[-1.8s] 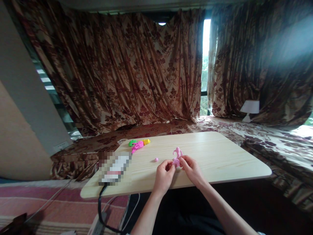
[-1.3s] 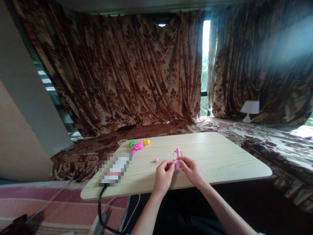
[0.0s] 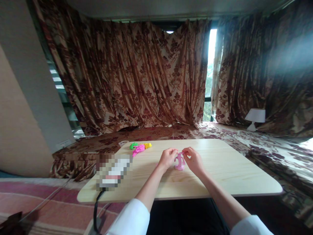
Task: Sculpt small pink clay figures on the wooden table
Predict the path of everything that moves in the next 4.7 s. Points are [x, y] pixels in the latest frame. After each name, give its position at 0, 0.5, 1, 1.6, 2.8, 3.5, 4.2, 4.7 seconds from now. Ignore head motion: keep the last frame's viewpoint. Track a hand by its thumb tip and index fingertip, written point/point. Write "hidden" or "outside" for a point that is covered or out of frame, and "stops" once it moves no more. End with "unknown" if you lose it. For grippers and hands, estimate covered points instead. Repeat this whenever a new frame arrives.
small flattened piece of pink clay: [179, 153] [179, 155] [179, 155] [179, 155] [175, 168] stops
left hand: [178, 151]/[179, 152] [180, 157]/[179, 150] [181, 157]/[178, 147] [179, 157]/[179, 150] [176, 169]/[178, 168] [177, 171]/[176, 172] stops
right hand: [186, 154]/[182, 153] [185, 155]/[182, 154] [184, 155]/[181, 155] [185, 157]/[181, 153] [179, 168]/[176, 168] stops

